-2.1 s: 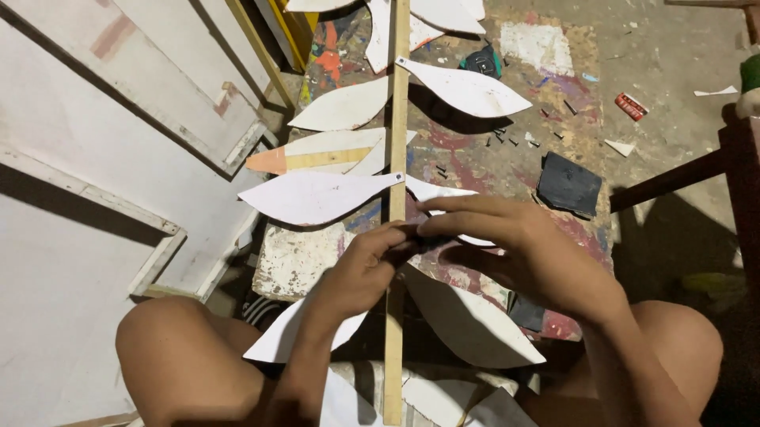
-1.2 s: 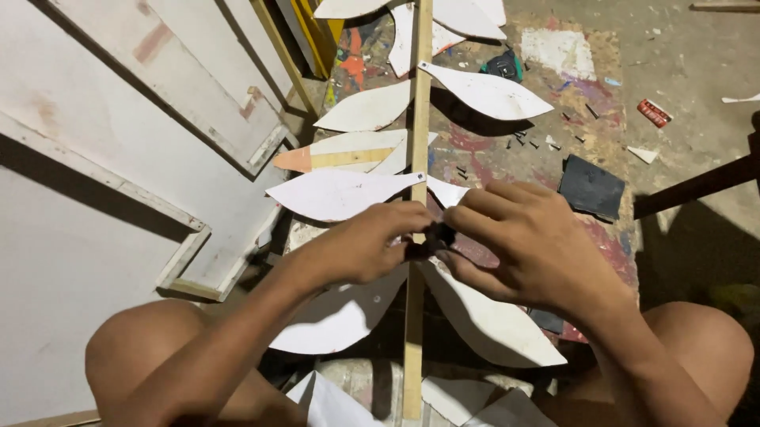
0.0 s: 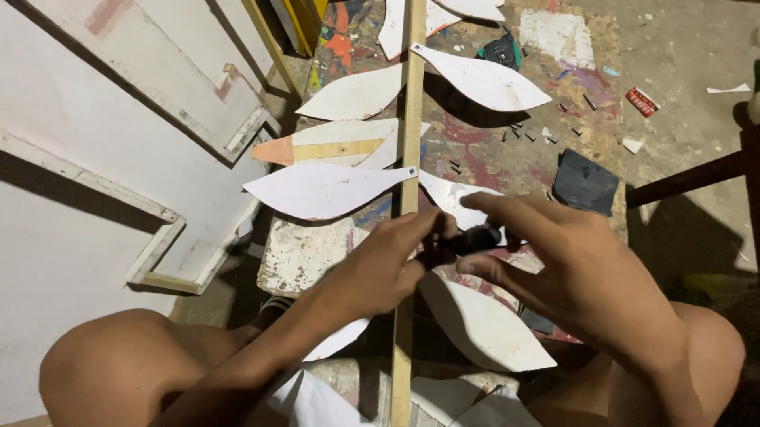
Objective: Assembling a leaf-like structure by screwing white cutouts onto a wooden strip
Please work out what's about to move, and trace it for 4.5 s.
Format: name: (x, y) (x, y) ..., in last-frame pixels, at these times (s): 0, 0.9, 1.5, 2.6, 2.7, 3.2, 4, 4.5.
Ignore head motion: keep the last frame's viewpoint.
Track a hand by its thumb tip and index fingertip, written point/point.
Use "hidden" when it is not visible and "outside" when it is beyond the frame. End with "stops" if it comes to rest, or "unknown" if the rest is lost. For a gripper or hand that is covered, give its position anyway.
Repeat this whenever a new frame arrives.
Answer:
black-handled screwdriver: (469, 241) (456, 234) (450, 238) (452, 236) (451, 233) (453, 246) (459, 240) (485, 248)
left hand: (422, 266)/(451, 242) (406, 250)/(451, 226) (400, 250)/(442, 230) (407, 251)/(440, 233) (407, 251)/(442, 239) (406, 256)/(445, 242) (418, 250)/(441, 244) (439, 256)/(452, 245)
right hand: (467, 266)/(470, 210) (467, 250)/(460, 215) (461, 255)/(451, 214) (461, 251)/(447, 206) (460, 251)/(454, 219) (457, 261)/(450, 214) (477, 255)/(470, 216) (472, 262)/(485, 200)

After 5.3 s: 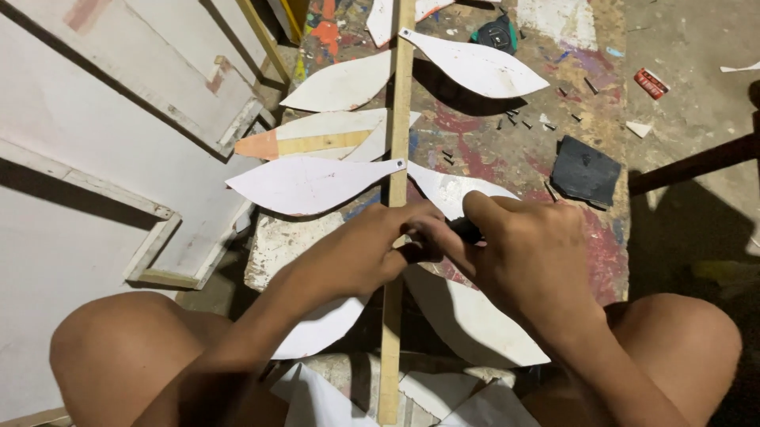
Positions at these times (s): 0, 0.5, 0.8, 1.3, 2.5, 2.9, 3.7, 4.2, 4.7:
black-handled screwdriver: (461, 230) (432, 240) (442, 218) (408, 231) (438, 240) (432, 236) (448, 232) (428, 228) (427, 227)
left hand: (390, 254)/(453, 243) (398, 237)/(436, 240) (400, 256)/(425, 241) (361, 248)/(401, 246) (379, 254)/(427, 222) (418, 249)/(430, 224) (430, 269)/(427, 229) (416, 213)/(438, 215) (417, 226)/(449, 213)
right hand: (423, 228)/(491, 243) (428, 248)/(436, 227) (398, 216)/(470, 222) (437, 225)/(394, 204) (384, 243)/(465, 254) (406, 264)/(462, 218) (416, 227)/(494, 258) (431, 243)/(449, 217) (413, 251)/(418, 206)

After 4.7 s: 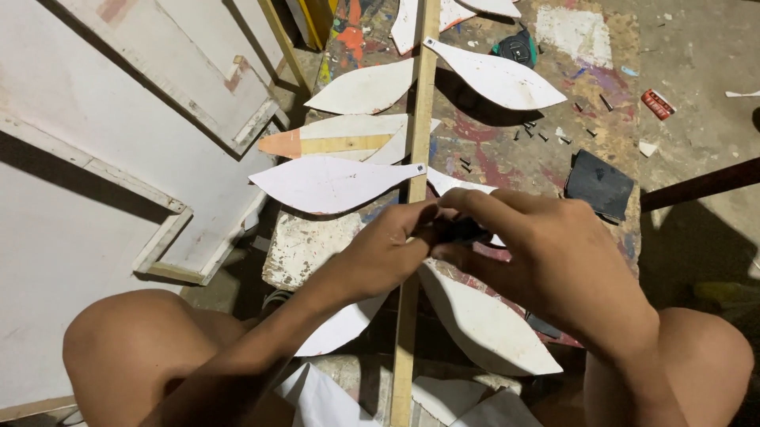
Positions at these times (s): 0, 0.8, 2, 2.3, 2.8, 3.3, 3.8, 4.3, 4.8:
black-handled screwdriver: (457, 230) (453, 228) (456, 235) (461, 229) (452, 235) (467, 240) (466, 226) (445, 245) (438, 240)
left hand: (446, 229)/(477, 218) (449, 249)/(451, 223) (433, 245)/(462, 215) (423, 253)/(444, 223) (435, 221)/(460, 224) (456, 255)/(475, 233) (463, 270)/(464, 243) (445, 260)/(450, 232) (401, 263)/(459, 228)
right hand: (444, 253)/(451, 209) (457, 262)/(459, 192) (476, 253)/(480, 228) (441, 242)/(517, 255) (467, 254)/(463, 219) (463, 275)/(467, 199) (438, 224)/(496, 224) (427, 266)/(457, 210) (480, 263)/(454, 220)

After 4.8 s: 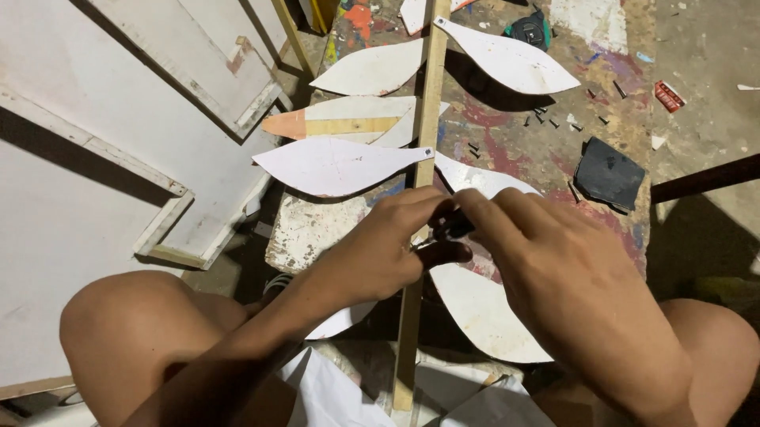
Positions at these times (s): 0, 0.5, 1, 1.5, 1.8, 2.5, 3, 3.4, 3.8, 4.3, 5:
black-handled screwdriver: (451, 225) (476, 221) (468, 210) (466, 221) (480, 217) (494, 217) (467, 187) (458, 193) (458, 230) (462, 233) (454, 237)
left hand: (411, 249)/(472, 214) (417, 248)/(460, 220) (403, 242)/(438, 226) (402, 239)/(443, 239) (405, 245)/(432, 249) (416, 239)/(432, 251) (410, 235)/(416, 242) (396, 254)/(421, 239) (414, 266)/(428, 249) (420, 257)/(429, 249) (431, 253)/(431, 257)
right hand: (495, 250)/(469, 204) (466, 203)/(541, 258) (466, 197)/(508, 196) (505, 230)/(476, 191) (472, 189)/(541, 232) (490, 190)/(543, 233) (493, 178)/(476, 147) (488, 191)/(466, 157) (492, 241)/(468, 209) (439, 216)/(503, 246) (486, 257)/(455, 218)

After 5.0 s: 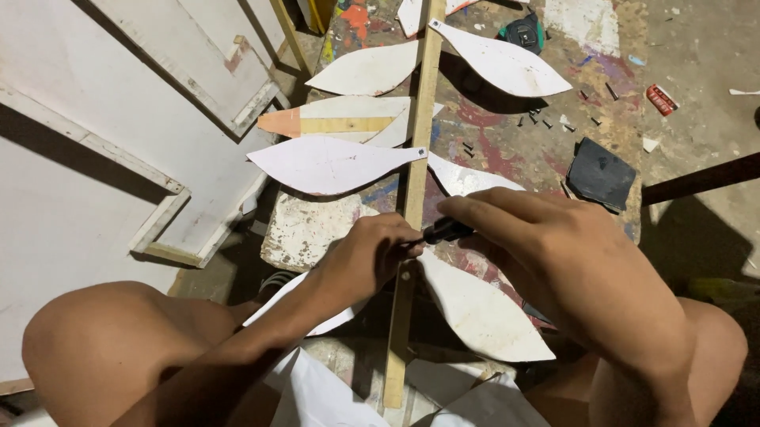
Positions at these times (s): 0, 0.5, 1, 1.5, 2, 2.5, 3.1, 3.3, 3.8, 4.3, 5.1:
black-handled screwdriver: (445, 231) (461, 226) (451, 210) (465, 211) (446, 209) (449, 214) (445, 210) (458, 217) (459, 225) (452, 219) (462, 210)
left hand: (424, 249)/(424, 254) (428, 252)/(429, 230) (419, 245)/(419, 250) (448, 248)/(460, 213) (427, 224)/(462, 197) (435, 245)/(449, 216) (443, 237)/(458, 179) (442, 228)/(441, 199) (434, 245)/(454, 213) (452, 236)/(458, 213) (465, 239)/(456, 198)
right hand: (476, 251)/(446, 212) (437, 214)/(514, 251) (486, 218)/(465, 187) (437, 204)/(512, 225) (472, 218)/(449, 185) (410, 204)/(481, 211) (481, 220)/(444, 183) (470, 233)/(477, 200) (458, 207)/(518, 236) (468, 255)/(448, 195) (454, 199)/(507, 216)

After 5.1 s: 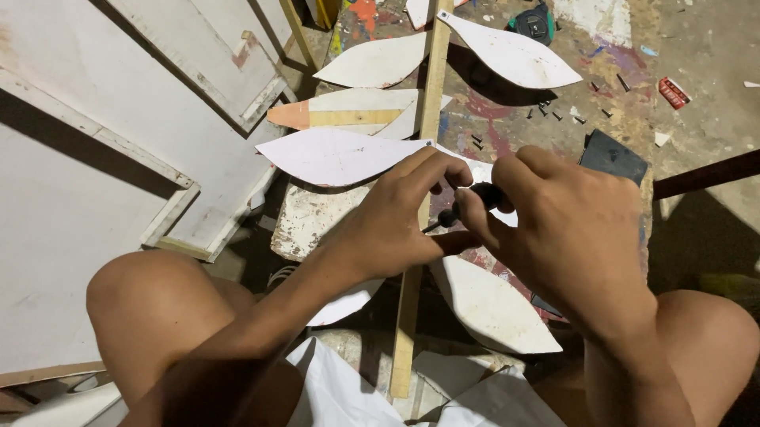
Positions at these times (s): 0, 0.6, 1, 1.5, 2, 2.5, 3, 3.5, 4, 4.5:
black-handled screwdriver: (473, 202) (464, 202) (466, 196) (473, 182) (470, 162) (457, 177) (444, 215) (445, 212) (461, 205) (439, 211)
left hand: (476, 230)/(466, 188) (457, 221)/(454, 195) (455, 220)/(460, 183) (468, 205)/(454, 195) (469, 185)/(474, 161) (400, 257)/(408, 242) (409, 247)/(410, 251) (416, 257)/(414, 248) (419, 246)/(412, 252) (411, 248)/(414, 244)
right hand: (464, 190)/(517, 207) (465, 214)/(473, 175) (462, 188)/(499, 181) (453, 174)/(487, 168) (481, 155)/(480, 136) (464, 177)/(453, 158) (455, 228)/(425, 201) (448, 222)/(455, 189) (435, 212)/(467, 179) (459, 215)/(451, 182)

